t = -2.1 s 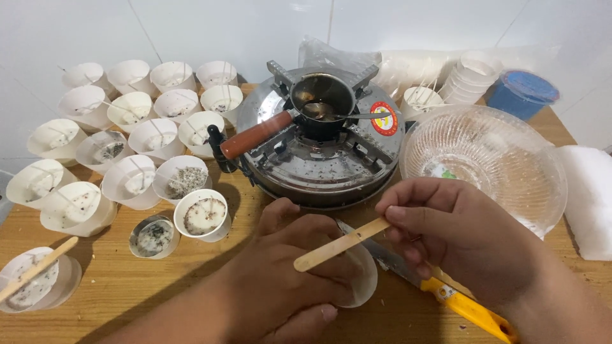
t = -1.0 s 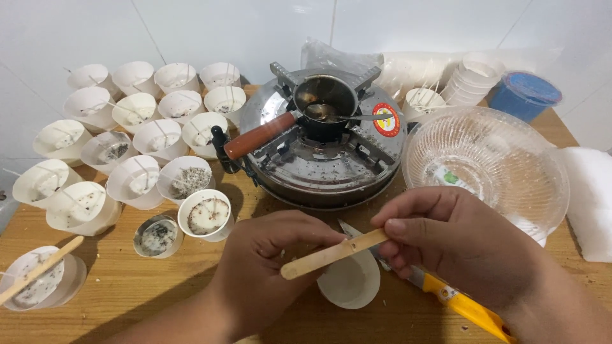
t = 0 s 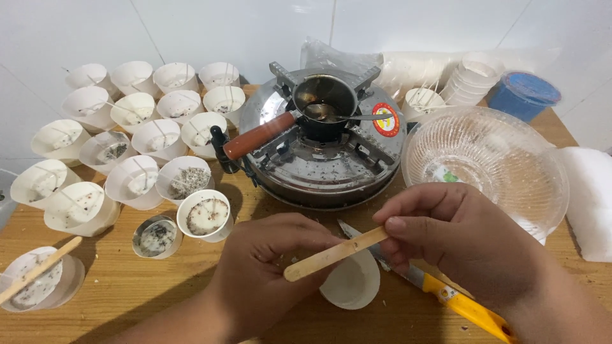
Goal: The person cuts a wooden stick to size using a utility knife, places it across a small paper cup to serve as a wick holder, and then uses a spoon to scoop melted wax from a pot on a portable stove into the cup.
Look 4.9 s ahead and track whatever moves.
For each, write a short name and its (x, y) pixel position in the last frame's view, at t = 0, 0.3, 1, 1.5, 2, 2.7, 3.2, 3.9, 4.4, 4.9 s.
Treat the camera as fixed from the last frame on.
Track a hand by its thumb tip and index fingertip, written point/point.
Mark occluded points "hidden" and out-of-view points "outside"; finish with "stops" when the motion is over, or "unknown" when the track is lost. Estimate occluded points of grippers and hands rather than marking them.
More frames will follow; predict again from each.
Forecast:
wooden popsicle stick with a hole: (338, 253) (338, 251) (332, 258) (341, 280) (346, 285) (354, 308) (351, 309) (353, 306) stops
left hand: (341, 260)/(348, 248) (340, 256)/(345, 244) (339, 256)/(327, 226) (342, 271)/(344, 256) (336, 264)/(353, 261) (361, 292)/(360, 288) (360, 290)/(360, 287) (356, 289)/(358, 283) stops
right hand: (389, 228)/(381, 225) (393, 226)/(383, 224) (382, 235)/(373, 232) (376, 247)/(373, 251) (384, 248)/(379, 251) (384, 262)/(378, 265) (382, 265)/(374, 264) (386, 262)/(378, 262) stops

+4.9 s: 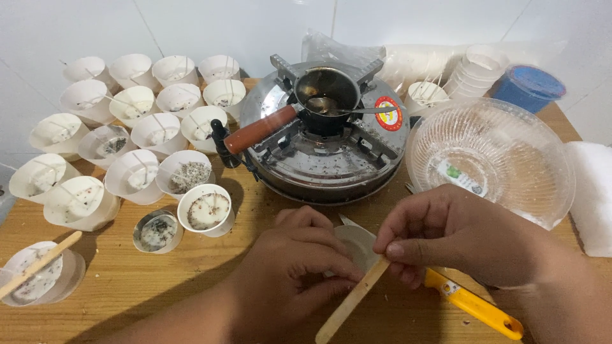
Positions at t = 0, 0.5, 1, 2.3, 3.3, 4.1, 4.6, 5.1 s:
wooden popsicle stick with a hole: (354, 298) (349, 290) (347, 286) (332, 272) (334, 269) (336, 268) (336, 263) (336, 261)
left hand: (359, 283)/(363, 276) (356, 274)/(364, 264) (352, 267)/(348, 259) (330, 284)/(326, 255) (328, 286)/(330, 258) (328, 287)/(324, 259) (331, 275)/(325, 258) (332, 275)/(323, 258)
right hand: (388, 254)/(380, 254) (384, 251)/(377, 253) (382, 247)/(375, 249) (348, 264)/(337, 245) (350, 256)/(345, 251) (359, 260)/(344, 244) (359, 256)/(355, 250) (355, 256)/(352, 250)

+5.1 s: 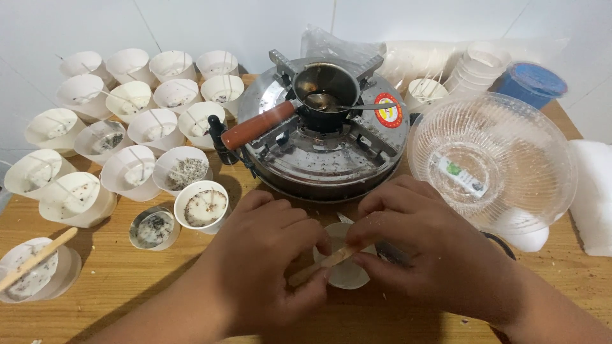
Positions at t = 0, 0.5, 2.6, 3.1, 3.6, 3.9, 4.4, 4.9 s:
small metal pot with wooden handle: (326, 93) (326, 93) (326, 93) (326, 93) (326, 93) (327, 89) (352, 102) (331, 140)
metal spoon: (350, 107) (350, 107) (350, 107) (350, 107) (350, 107) (350, 107) (387, 137) (377, 165)
left hand: (330, 274)/(321, 256) (324, 277)/(320, 199) (288, 50)/(297, 5) (272, 155)/(274, 78) (267, 120)/(242, 95) (279, 111)/(258, 121) (277, 153)/(259, 157) (261, 203)/(262, 192)
right hand: (354, 254)/(351, 248) (399, 207)/(374, 193) unknown

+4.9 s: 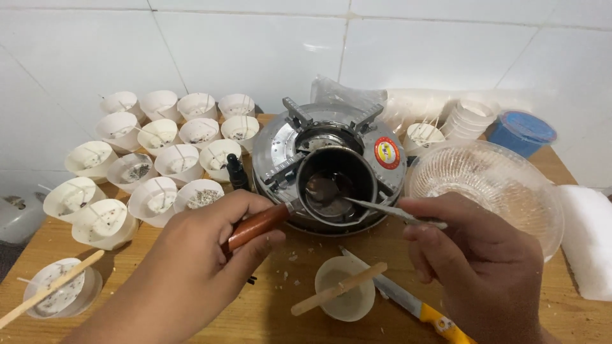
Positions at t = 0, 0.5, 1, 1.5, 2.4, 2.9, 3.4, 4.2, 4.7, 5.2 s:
small metal pot with wooden handle: (337, 185) (337, 196) (336, 193) (336, 191) (301, 166) (294, 161) (297, 165) (303, 170) (309, 173) (334, 196)
metal spoon: (377, 207) (378, 190) (380, 204) (382, 207) (394, 201) (381, 223) (378, 232) (376, 234) (386, 225) (398, 189)
left hand: (274, 240)/(276, 230) (272, 244)/(273, 218) (271, 243)/(270, 217) (276, 245)/(265, 213) (244, 211)/(236, 195) (238, 204)/(232, 190) (242, 205)/(236, 195) (249, 212)/(243, 201) (259, 221)/(249, 200) (279, 244)/(266, 220)
right hand: (420, 225)/(408, 205) (447, 199)/(422, 196) (455, 203)/(422, 212) (440, 197)/(420, 201) (469, 178)/(444, 192) (433, 184)/(413, 197) (422, 189)/(403, 209) (421, 195)/(408, 213) (444, 178)/(422, 199) (487, 173)/(458, 190)

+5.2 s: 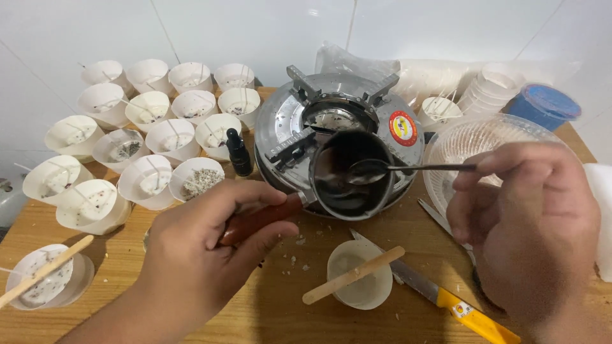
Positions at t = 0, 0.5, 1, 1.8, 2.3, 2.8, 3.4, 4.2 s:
small metal pot with wooden handle: (352, 175) (355, 181) (348, 172) (314, 143) (315, 146) (320, 148) (323, 150) (353, 180)
metal spoon: (416, 168) (399, 192) (399, 186) (399, 207) (391, 216) (389, 216) (397, 213) (405, 172)
left hand: (291, 229)/(276, 202) (295, 237)/(281, 203) (287, 225)/(274, 198) (260, 193)/(249, 176) (260, 194)/(249, 178) (262, 197)/(254, 178) (267, 202)/(257, 179) (290, 231)/(278, 205)
right hand: (537, 147)/(497, 167) (480, 168)/(451, 185) (486, 159)/(458, 177) (480, 157)/(453, 180) (452, 167)/(429, 187) (458, 163)/(429, 190) (464, 168)/(438, 189) (516, 167)/(466, 180)

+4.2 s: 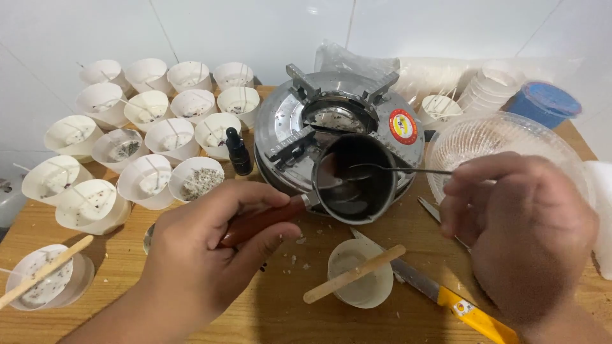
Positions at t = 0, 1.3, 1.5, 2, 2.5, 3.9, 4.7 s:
small metal pot with wooden handle: (355, 179) (323, 150) (314, 138) (313, 136) (315, 139) (339, 165) (355, 185)
metal spoon: (406, 170) (405, 188) (405, 192) (393, 208) (389, 218) (423, 180) (393, 193)
left hand: (292, 230)/(279, 205) (264, 197)/(258, 179) (257, 189)/(247, 175) (255, 187)/(244, 173) (257, 191)/(246, 173) (278, 217)/(264, 188) (294, 236)/(282, 205)
right hand: (519, 164)/(468, 178) (490, 150)/(464, 172) (487, 149)/(460, 174) (456, 166)/(433, 184) (451, 164)/(425, 192) (527, 132)/(479, 160) (463, 171)/(436, 192)

